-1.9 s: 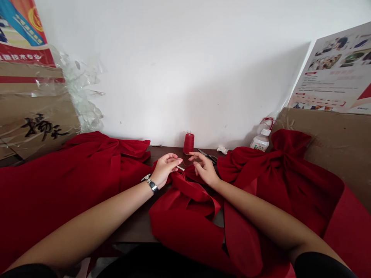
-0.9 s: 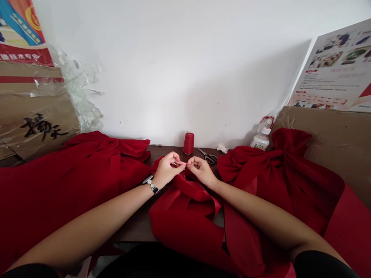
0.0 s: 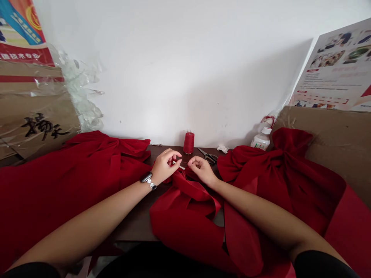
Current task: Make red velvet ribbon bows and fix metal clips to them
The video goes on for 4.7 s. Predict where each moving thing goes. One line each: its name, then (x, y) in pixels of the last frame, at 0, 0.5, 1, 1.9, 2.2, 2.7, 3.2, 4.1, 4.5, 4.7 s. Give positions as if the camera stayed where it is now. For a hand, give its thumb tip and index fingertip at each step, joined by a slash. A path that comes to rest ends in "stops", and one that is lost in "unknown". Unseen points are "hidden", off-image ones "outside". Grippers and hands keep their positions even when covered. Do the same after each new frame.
left hand: (181, 161)/(182, 159) (185, 165)/(185, 170) (186, 169)/(187, 172) (187, 172)/(189, 172) (187, 167)/(187, 169) (189, 165)/(184, 162) (186, 164)/(184, 160) (185, 161)/(181, 159) stops
right hand: (187, 163)/(190, 166) (188, 164)/(186, 164) (187, 168)/(186, 169) (187, 163)/(188, 167) (188, 163)/(189, 166) (190, 164)/(189, 165) (190, 165)/(187, 165) (190, 167)/(183, 162) (192, 163)/(188, 154) (195, 161)/(193, 155)

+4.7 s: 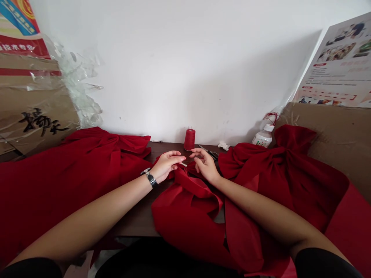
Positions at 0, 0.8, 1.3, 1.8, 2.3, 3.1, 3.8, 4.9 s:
left hand: (185, 158)/(181, 155) (188, 160)/(181, 156) (187, 161)/(183, 155) (187, 162)/(187, 162) (187, 164)/(188, 166) (187, 164)/(187, 166) (186, 161)/(185, 163) (186, 164)/(186, 166)
right hand: (195, 158)/(193, 152) (187, 161)/(190, 162) (187, 161)/(190, 163) (188, 161)/(190, 163) (188, 161)/(190, 163) (188, 162)/(189, 163) (192, 158)/(191, 153) (187, 164)/(190, 163)

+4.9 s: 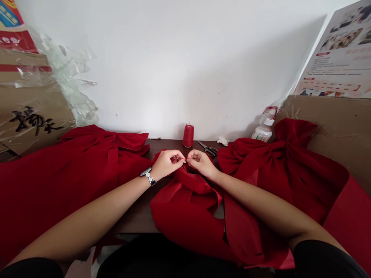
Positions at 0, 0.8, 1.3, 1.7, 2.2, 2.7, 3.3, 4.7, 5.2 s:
red velvet ribbon bow: (185, 190) (186, 190) (186, 190) (186, 190) (185, 190) (184, 191) (184, 188) (180, 169) (182, 168)
silver metal hair clip: (184, 161) hidden hidden (183, 162) (183, 162) (180, 160) (180, 160) (177, 158) (177, 158)
sewing needle with red thread: hidden hidden hidden hidden hidden hidden hidden (194, 123) (203, 113)
left hand: (184, 160)/(184, 163) (184, 161)/(184, 164) (183, 161)/(184, 164) (183, 161)/(184, 163) (181, 160)/(182, 162) (179, 154)/(179, 157) (179, 150)/(177, 154) (198, 182)/(193, 187) (198, 191)/(193, 193)
right hand: (185, 160)/(189, 160) (185, 160)/(188, 161) (184, 161)/(187, 161) (184, 161)/(187, 161) (186, 159)/(188, 160) (189, 157)/(191, 159) (185, 158)/(187, 160) (194, 123)/(195, 129) (203, 113)/(198, 111)

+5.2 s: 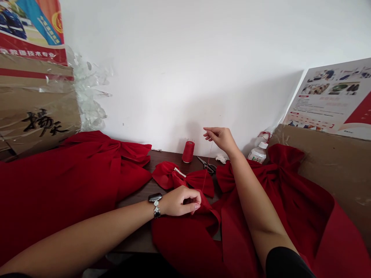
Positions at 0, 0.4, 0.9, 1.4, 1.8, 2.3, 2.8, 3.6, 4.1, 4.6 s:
red velvet ribbon bow: (185, 182) (187, 182) (187, 182) (185, 194) (183, 186) (181, 155) (183, 165) (181, 172) (181, 173) (181, 177)
silver metal hair clip: (180, 172) (180, 172) (180, 172) (180, 171) (179, 157) hidden hidden hidden hidden hidden
sewing needle with red thread: (208, 132) (233, 138) (265, 117) hidden hidden hidden hidden (184, 167) stops
left hand: (200, 207)/(195, 210) (199, 207)/(194, 209) (200, 201)/(194, 205) (168, 173)/(176, 167) (170, 154)/(167, 156) (170, 146)/(167, 143) (181, 159)/(181, 158) (180, 159)/(180, 161) (179, 166)/(180, 165) (180, 170)/(175, 171)
right hand: (208, 132)/(202, 130) (233, 136)/(230, 137) (270, 115)/(266, 104) (297, 105)/(311, 98) (260, 113)/(261, 114) (190, 162)/(186, 165) (191, 169)/(188, 171) (188, 170)/(186, 171) (189, 172)/(187, 173) (189, 172)/(188, 174)

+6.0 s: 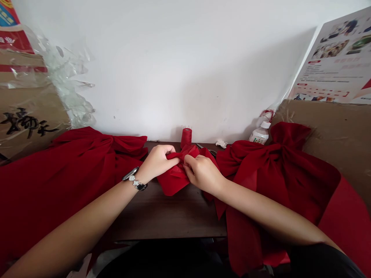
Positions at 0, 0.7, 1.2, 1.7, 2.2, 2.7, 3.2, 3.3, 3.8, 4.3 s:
left hand: (178, 159)/(171, 161) (181, 158)/(177, 163) (183, 161)/(182, 153) (186, 163)/(182, 162) (186, 164)/(179, 160) (185, 165)/(177, 162) (182, 161)/(177, 161) (182, 161)/(177, 161) (183, 166)/(178, 165) (181, 162)/(178, 160)
right hand: (187, 166)/(187, 169) (188, 165)/(188, 168) (192, 159)/(192, 163) (188, 162)/(190, 163) (187, 168)/(190, 160) (186, 167)/(191, 160) (184, 166)/(187, 166) (184, 167)/(188, 168) (186, 167)/(187, 168) (191, 152)/(185, 162)

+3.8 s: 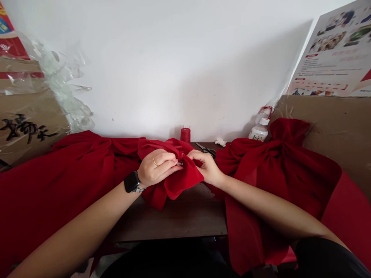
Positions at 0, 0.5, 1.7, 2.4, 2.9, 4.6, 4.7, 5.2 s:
red velvet ribbon bow: (181, 168) (179, 166) (177, 146) (174, 144) (169, 142) (155, 137) (155, 138) (160, 142)
silver metal hair clip: (179, 164) (178, 160) hidden (174, 153) (176, 156) (159, 145) (160, 146) (168, 155)
sewing needle with red thread: hidden hidden hidden hidden hidden hidden (219, 161) (194, 151)
right hand: (184, 167)/(185, 168) (188, 151)/(183, 162) (187, 161)/(183, 156) (186, 163)/(185, 158) (188, 158)/(189, 155) (254, 185)/(243, 190) (230, 164)/(221, 167) (202, 153)/(197, 153)

